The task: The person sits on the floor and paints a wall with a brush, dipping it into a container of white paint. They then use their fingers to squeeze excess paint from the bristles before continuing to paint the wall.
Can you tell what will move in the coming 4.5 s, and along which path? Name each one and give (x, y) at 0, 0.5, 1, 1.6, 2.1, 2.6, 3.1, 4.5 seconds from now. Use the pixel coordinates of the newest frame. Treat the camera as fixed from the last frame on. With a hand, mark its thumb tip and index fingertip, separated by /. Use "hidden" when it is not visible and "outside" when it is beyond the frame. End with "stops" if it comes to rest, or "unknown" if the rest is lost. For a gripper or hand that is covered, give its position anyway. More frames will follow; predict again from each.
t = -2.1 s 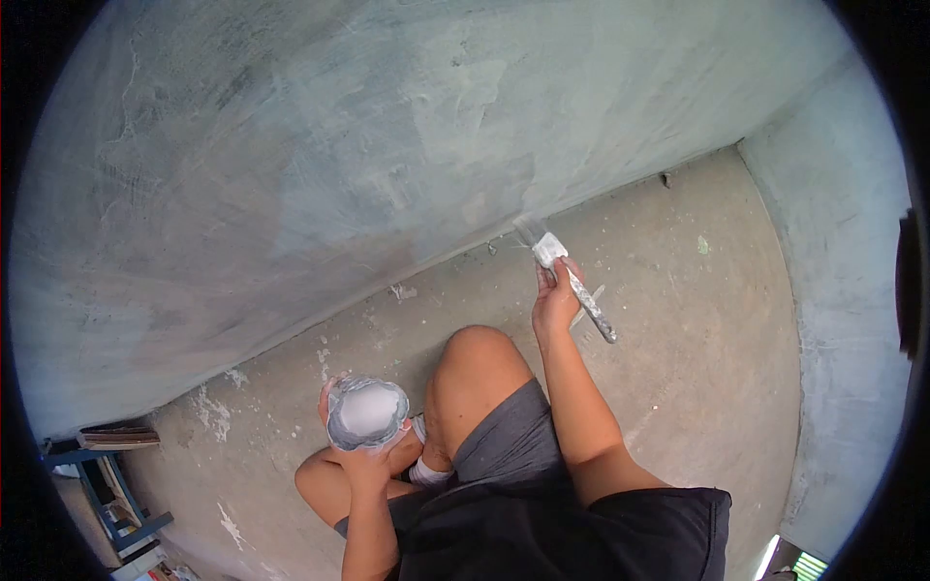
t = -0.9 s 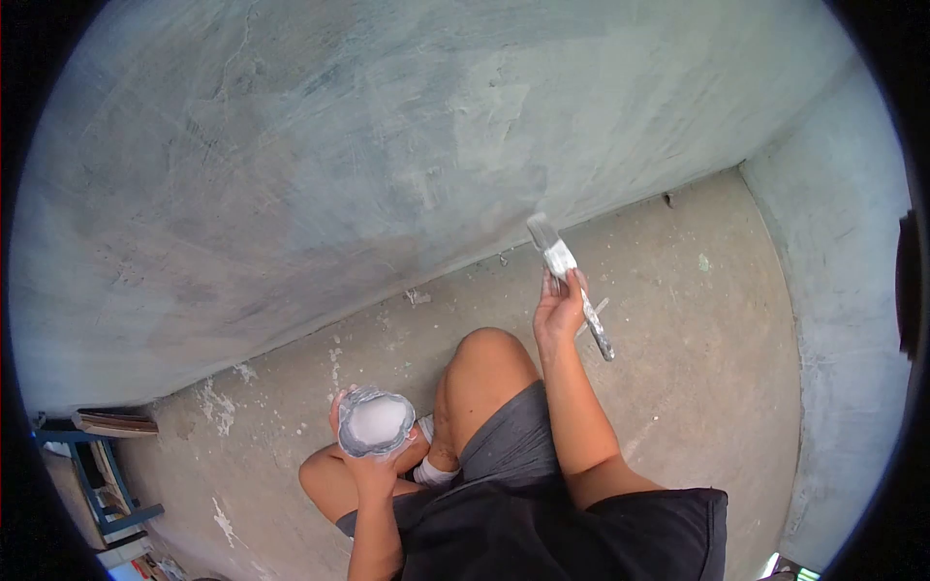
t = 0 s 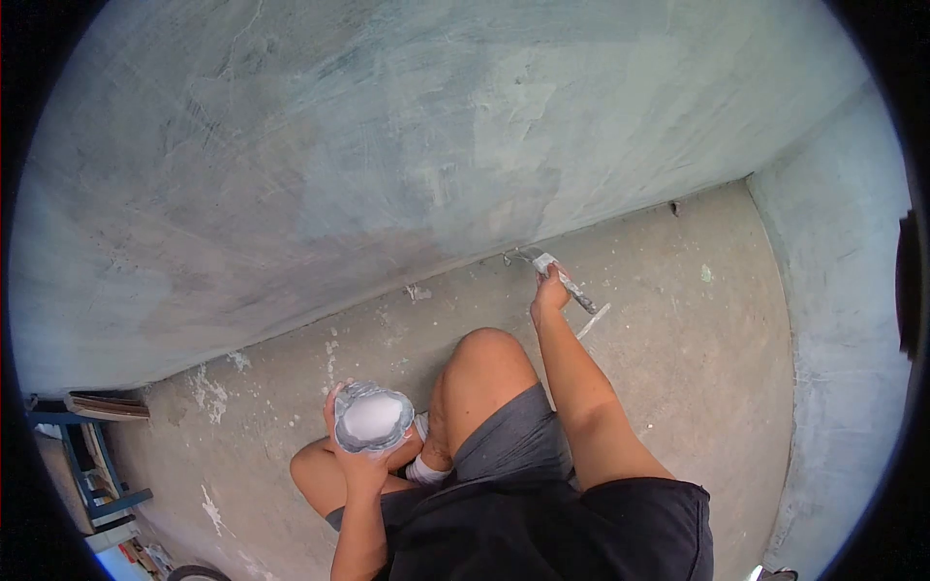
paint-stained paintbrush: (557, 276) (545, 274) (560, 259) (577, 262) (533, 287) (545, 267) (601, 257) (568, 294)
small plastic container of white paint: (372, 418) (375, 419) (369, 439) (382, 448) (379, 432) (369, 440) (363, 464) (394, 449)
left hand: (412, 432)/(340, 388) (416, 431)/(344, 387) (414, 452)/(335, 410) (424, 462)/(346, 419) (419, 446)/(342, 403) (411, 454)/(332, 413) (407, 475)/(326, 435) (436, 463)/(358, 422)
right hand: (550, 264)/(555, 261) (535, 262)/(541, 259) (547, 243)/(553, 238) (564, 255)/(568, 247) (519, 277)/(520, 273) (534, 253)/(536, 247) (589, 251)/(595, 235) (562, 277)/(565, 270)

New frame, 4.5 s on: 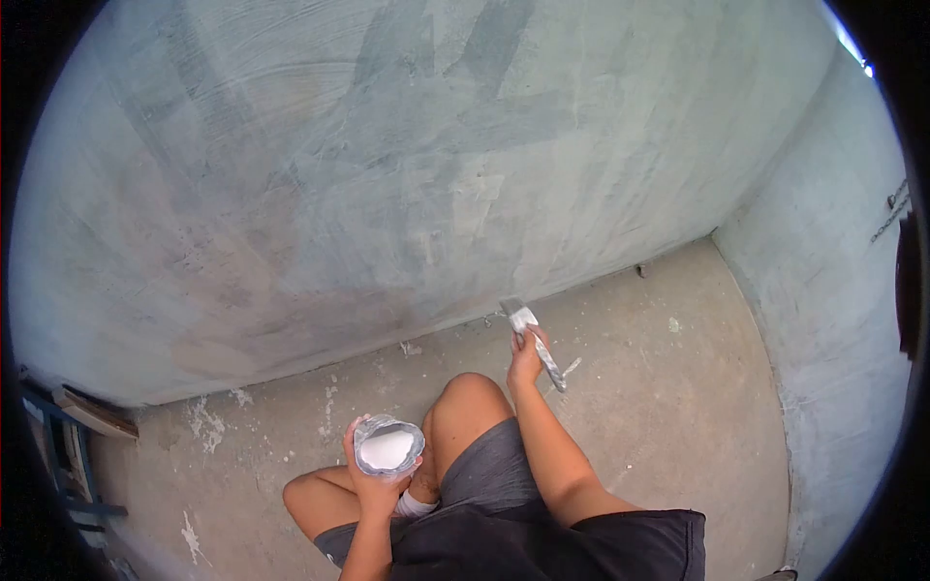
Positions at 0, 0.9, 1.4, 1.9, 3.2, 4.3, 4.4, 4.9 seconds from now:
paint-stained paintbrush: (535, 340) (535, 332) (592, 272) (547, 321) (585, 360) (365, 486) (354, 513) (326, 454)
small plastic container of white paint: (388, 447) (388, 443) (389, 444) (365, 471) (282, 498) (243, 559) (242, 573) (208, 566)
left hand: (422, 462)/(360, 423) (424, 456)/(360, 417) (425, 458)/(360, 418) (406, 486)/(337, 447) (318, 511)/(257, 480) (267, 561)/(236, 558) (264, 573)/(234, 571) (234, 570)/(203, 566)
right hand: (528, 326)/(532, 321) (533, 324)/(535, 320) (590, 265)/(589, 254) (545, 303)/(545, 296) (587, 348)/(584, 341) (362, 498)/(366, 487) (344, 517)/(356, 512) (344, 454)/(316, 457)

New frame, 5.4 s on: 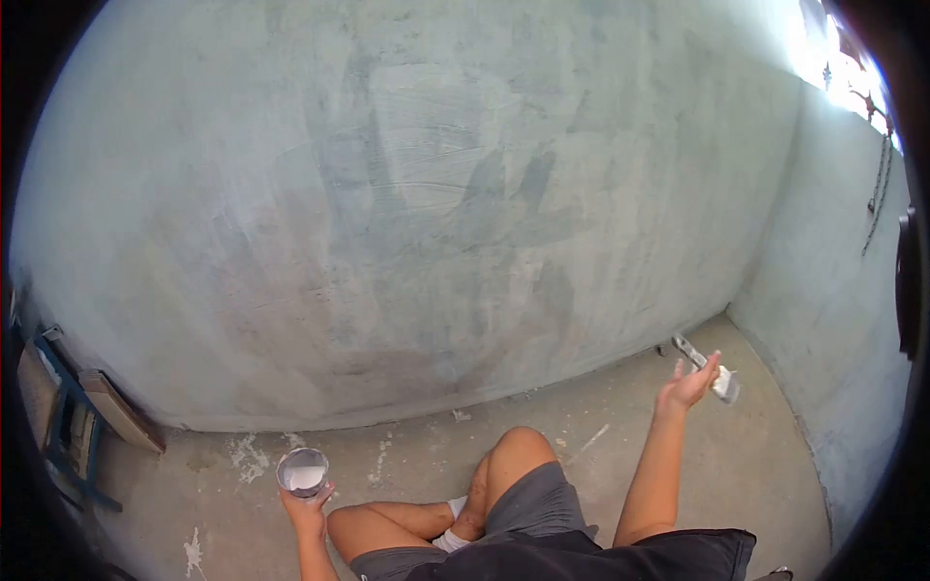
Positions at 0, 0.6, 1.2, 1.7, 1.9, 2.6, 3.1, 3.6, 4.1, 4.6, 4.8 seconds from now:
paint-stained paintbrush: (708, 369) (732, 276) (474, 384) (337, 420) (446, 339) (804, 302) (676, 264) (371, 350) (571, 294) (825, 308) (780, 273)
small plastic container of white paint: (302, 472) (340, 455) (276, 518) (242, 560) (246, 543) (300, 472) (280, 498) (267, 532) (279, 528) (312, 449) (348, 429)
left hand: (326, 487)/(293, 467) (368, 471)/(320, 442) (307, 524)/(267, 515) (268, 559)/(237, 561) (273, 546)/(245, 544) (325, 486)/(290, 471) (307, 508)/(269, 498) (293, 539)/(258, 539) (305, 535)/(277, 530) (338, 461)/(312, 449) (371, 440)/(347, 428)
right hand: (716, 362)/(716, 355) (752, 311)/(743, 269) (512, 385)/(477, 384) (341, 416)/(327, 425) (459, 329)/(438, 324) (781, 335)/(791, 321) (704, 274)/(686, 251) (393, 377)/(384, 380) (587, 294)/(575, 279) (810, 306)/(807, 298) (798, 288)/(796, 282)

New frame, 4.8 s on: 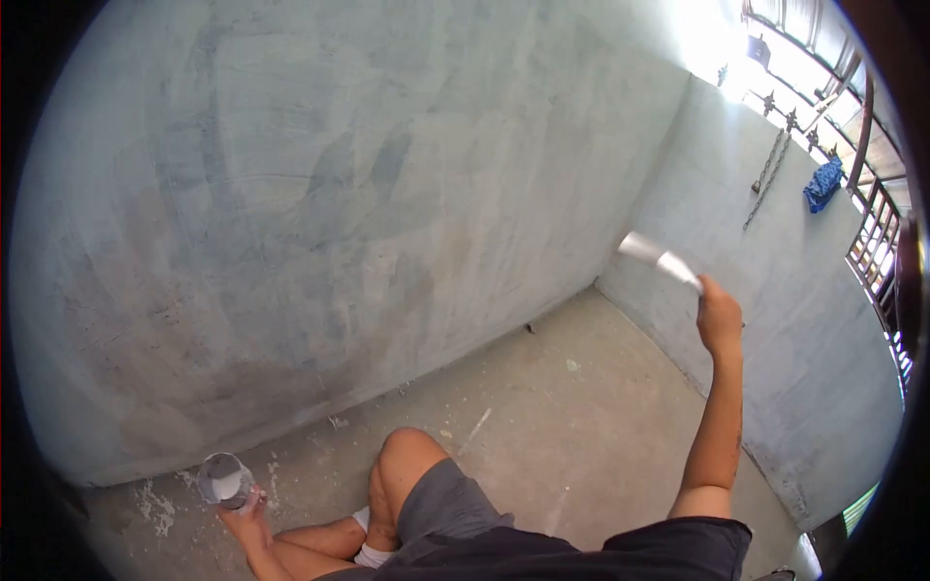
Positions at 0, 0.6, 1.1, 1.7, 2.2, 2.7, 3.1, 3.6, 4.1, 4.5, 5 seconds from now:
paint-stained paintbrush: (683, 273) (418, 373) (397, 8) (331, 179) (321, 330) (254, 146) (294, 103) (313, 236) (315, 350) (238, 110) (256, 11)
small plastic container of white paint: (225, 482) (272, 521) (279, 524) (281, 531) (286, 526) (285, 527) (284, 530) (287, 530) (280, 538) (278, 547) (276, 549)
left hand: (251, 491)/(224, 479) (301, 528)/(280, 518) (312, 534)/(290, 521) (311, 540)/(289, 527) (316, 536)/(294, 522) (315, 537)/(291, 525) (314, 538)/(295, 527) (317, 539)/(298, 526) (309, 546)/(289, 534) (307, 553)/(279, 541) (306, 556)/(280, 545)
right hand: (705, 290)/(702, 282) (439, 378)/(421, 363) (354, 27)/(368, 3) (346, 200)/(344, 187) (325, 333)/(318, 316) (264, 183)/(272, 158) (288, 132)/(295, 91) (326, 256)/(325, 239) (322, 349)/(317, 337) (246, 169)/(245, 125) (254, 72)/(257, 35)

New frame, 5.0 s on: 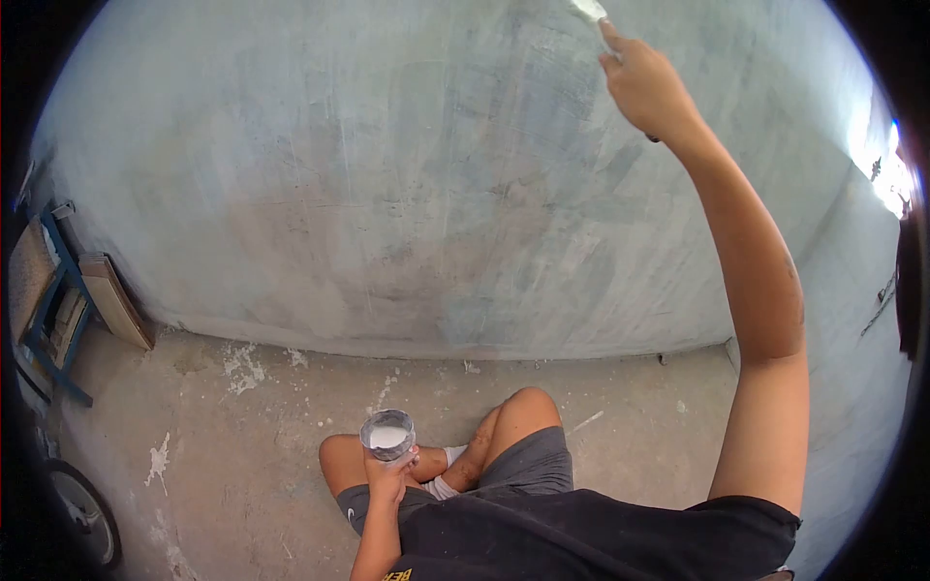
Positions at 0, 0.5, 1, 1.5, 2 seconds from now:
paint-stained paintbrush: (609, 36) (644, 73) (654, 125) (624, 226) (679, 113)
small plastic container of white paint: (388, 434) (396, 437) (409, 438) (424, 433) (437, 440)
left hand: (414, 451)/(392, 433) (424, 455)/(400, 434) (436, 456)/(415, 437) (449, 453)/(431, 433) (462, 460)/(446, 439)
right hand: (609, 77)/(599, 49) (673, 100)/(645, 76) (690, 125)/(658, 103) (637, 238)/(626, 226) (686, 142)/(688, 151)

